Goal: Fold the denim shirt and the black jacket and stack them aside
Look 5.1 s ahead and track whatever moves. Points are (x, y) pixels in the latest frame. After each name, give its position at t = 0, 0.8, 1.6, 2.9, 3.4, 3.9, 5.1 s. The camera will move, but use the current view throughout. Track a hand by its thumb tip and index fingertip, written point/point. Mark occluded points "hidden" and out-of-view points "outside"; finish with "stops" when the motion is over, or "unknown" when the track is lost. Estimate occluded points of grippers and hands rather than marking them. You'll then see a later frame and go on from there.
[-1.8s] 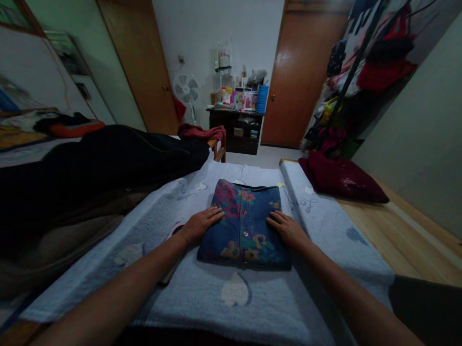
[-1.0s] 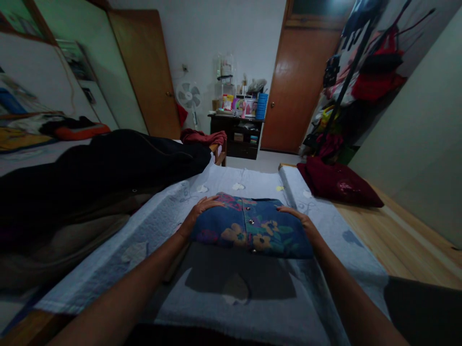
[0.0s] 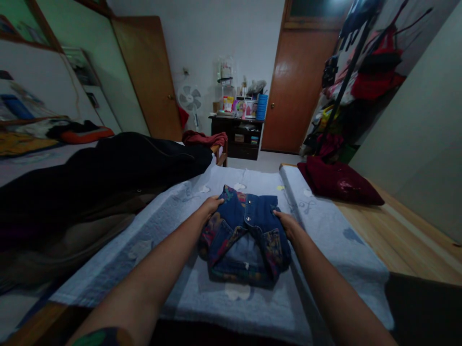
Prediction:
left hand: (228, 199)/(228, 200) (219, 211)/(217, 209) (209, 233)/(211, 221) (237, 228)/(234, 233) (249, 238)/(255, 228) (253, 241)/(255, 228) (267, 242)/(267, 229)
right hand: (272, 213)/(267, 214) (276, 215)/(276, 213) (283, 241)/(284, 228) (251, 251)/(252, 233) (251, 251)/(252, 234) (257, 261)/(263, 240) (272, 229)/(270, 215)

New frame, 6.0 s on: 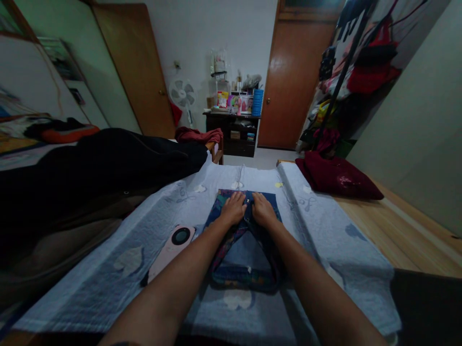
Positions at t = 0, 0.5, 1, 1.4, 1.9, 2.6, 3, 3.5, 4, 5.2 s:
left hand: (245, 206)/(245, 197) (247, 209)/(243, 196) (241, 208)/(232, 198) (232, 213)/(226, 206) (243, 232)/(239, 216) (226, 224)/(227, 219) (216, 242)/(216, 228) (212, 239)/(208, 230) (216, 250)/(216, 242) (223, 256)/(224, 235)
right hand: (254, 205)/(253, 195) (250, 208)/(255, 198) (252, 207)/(262, 200) (264, 216)/(267, 211) (246, 227)/(250, 215) (265, 232)/(272, 222) (265, 231)/(270, 219) (256, 239)/(258, 226) (267, 232)/(268, 226) (253, 229)/(253, 216)

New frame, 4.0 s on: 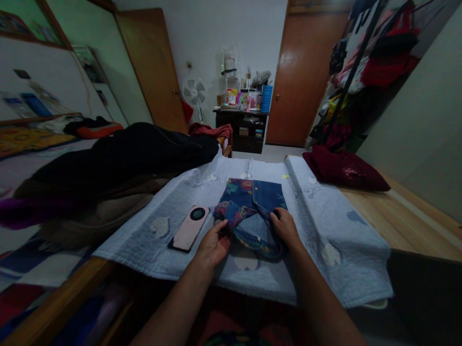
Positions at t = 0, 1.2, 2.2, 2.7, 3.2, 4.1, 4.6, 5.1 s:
left hand: (228, 222)/(228, 216) (234, 225)/(235, 209) (235, 221)/(234, 209) (235, 221)/(234, 209) (235, 221)/(234, 209) (234, 222)/(233, 210) (231, 228)/(235, 226) (237, 248)/(237, 248)
right hand: (272, 214)/(273, 209) (260, 210)/(260, 200) (225, 200)/(226, 191) (223, 190)/(226, 182) (240, 186)/(239, 180) (264, 187)/(269, 183) (273, 196)/(277, 188) (276, 205)/(277, 196)

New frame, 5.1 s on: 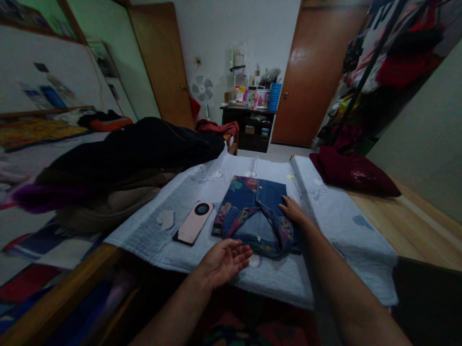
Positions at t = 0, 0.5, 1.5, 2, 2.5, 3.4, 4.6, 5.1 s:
left hand: (240, 245)/(240, 245) (245, 237)/(242, 234) (249, 218)/(250, 216) (248, 224)/(245, 221) (232, 206)/(228, 202) (237, 190)/(233, 193) (242, 199)/(246, 198) (232, 220)/(232, 212)
right hand: (279, 205)/(282, 196) (280, 205)/(282, 197) (259, 180)/(262, 178) (257, 182)/(263, 181) (276, 179)/(279, 182) (288, 215)/(289, 219) (266, 222)/(269, 210) (271, 200)/(273, 195)

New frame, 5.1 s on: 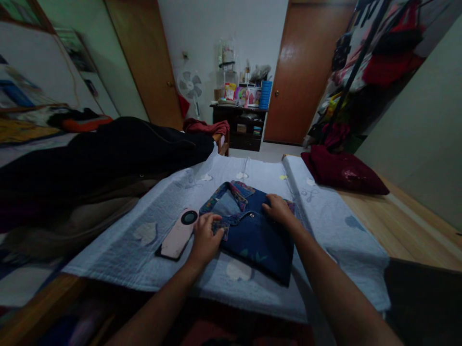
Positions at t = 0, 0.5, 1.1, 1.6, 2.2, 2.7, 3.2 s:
blue denim shirt with floral print: (250, 228) (248, 227) (251, 227) (254, 214) (249, 219) (246, 228) (243, 228)
left hand: (221, 230)/(221, 221) (218, 241)/(216, 237) (248, 233)/(231, 224) (235, 209)/(224, 183) (224, 236)/(223, 222) (215, 241)/(215, 223) unknown
right hand: (263, 204)/(265, 198) (260, 200)/(265, 195) (266, 201)/(258, 199) (276, 196)/(271, 188) (278, 227)/(279, 216) (282, 242)/(287, 223) (242, 223)/(243, 208)

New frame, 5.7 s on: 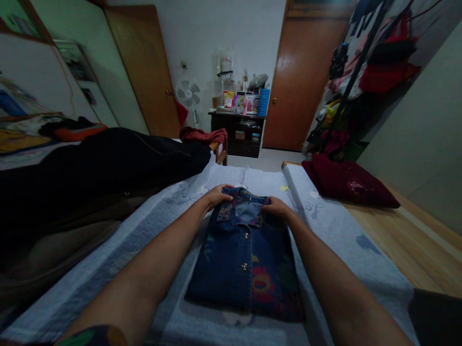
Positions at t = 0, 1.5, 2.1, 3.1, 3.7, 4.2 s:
blue denim shirt with floral print: (246, 255) (245, 264) (246, 270) (247, 265) stops
left hand: (234, 201)/(234, 190) (237, 211)/(237, 212) (236, 214)/(236, 216) (245, 214)/(246, 216) (242, 215)/(242, 214) (244, 210)/(245, 215)

